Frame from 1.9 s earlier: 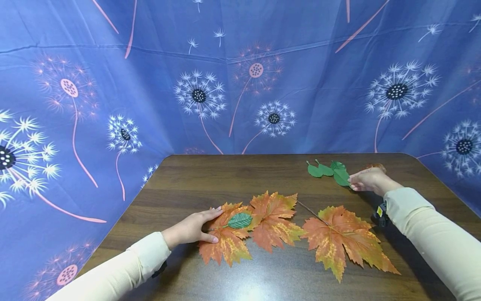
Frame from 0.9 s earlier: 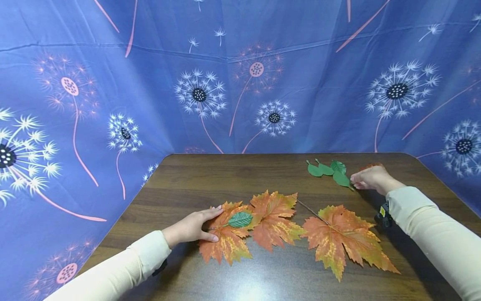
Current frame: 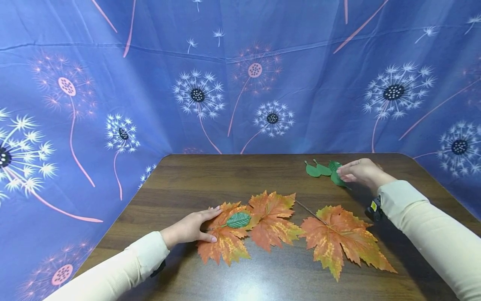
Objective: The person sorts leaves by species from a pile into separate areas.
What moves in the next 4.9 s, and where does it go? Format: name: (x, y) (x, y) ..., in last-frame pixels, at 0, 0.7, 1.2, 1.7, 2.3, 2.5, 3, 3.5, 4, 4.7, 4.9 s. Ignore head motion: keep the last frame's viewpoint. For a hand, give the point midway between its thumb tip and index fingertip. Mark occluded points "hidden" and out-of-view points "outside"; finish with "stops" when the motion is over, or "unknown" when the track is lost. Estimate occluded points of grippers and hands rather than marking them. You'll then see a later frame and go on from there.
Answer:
right hand: (343, 173) (332, 166) (313, 164) (293, 168) (265, 181) (261, 185) (246, 198) (241, 206) (240, 217) (242, 213) (242, 210)

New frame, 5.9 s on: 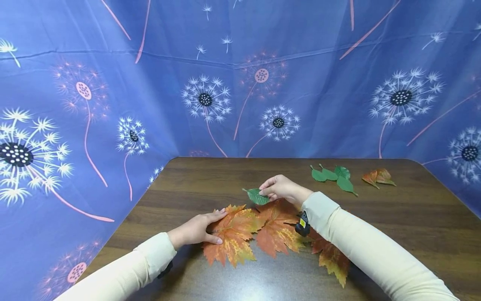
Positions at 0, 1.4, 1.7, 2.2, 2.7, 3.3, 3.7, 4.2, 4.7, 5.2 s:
dark green veined leaf: (258, 196) (302, 179) (307, 177) (324, 172) (331, 178) (334, 185) stops
right hand: (264, 194) (312, 178) (319, 175) (335, 172) (343, 178) (345, 185) (350, 183) (355, 181) (354, 180) (349, 192)

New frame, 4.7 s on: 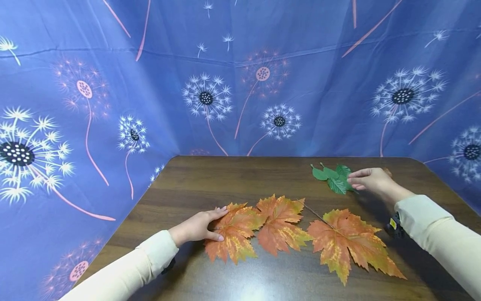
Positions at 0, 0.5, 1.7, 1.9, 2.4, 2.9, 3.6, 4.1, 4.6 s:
large orange maple leaf: (348, 240) (348, 240) (348, 240) (348, 240) (341, 242) (341, 239) (339, 234) (336, 214) (316, 191)
right hand: (355, 179) (351, 191) (358, 222) (354, 222) (354, 231) (356, 231) (358, 227) (361, 211) (341, 190)

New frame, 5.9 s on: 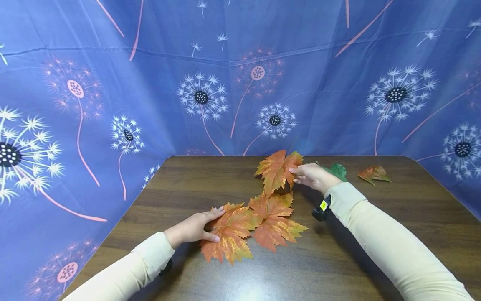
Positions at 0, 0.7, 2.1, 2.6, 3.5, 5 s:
large orange maple leaf: (278, 170) (269, 174) (270, 181) stops
right hand: (298, 170) (286, 173) (300, 191) (298, 202) (291, 212) (286, 212)

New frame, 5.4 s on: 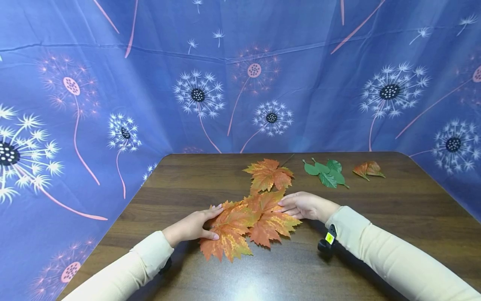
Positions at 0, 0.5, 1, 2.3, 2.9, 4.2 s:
orange maple leaf: (268, 216) (277, 207) (276, 205) (254, 175) (248, 169) (243, 171)
right hand: (283, 206) (288, 198) (292, 195) (271, 170) (261, 163) (259, 163)

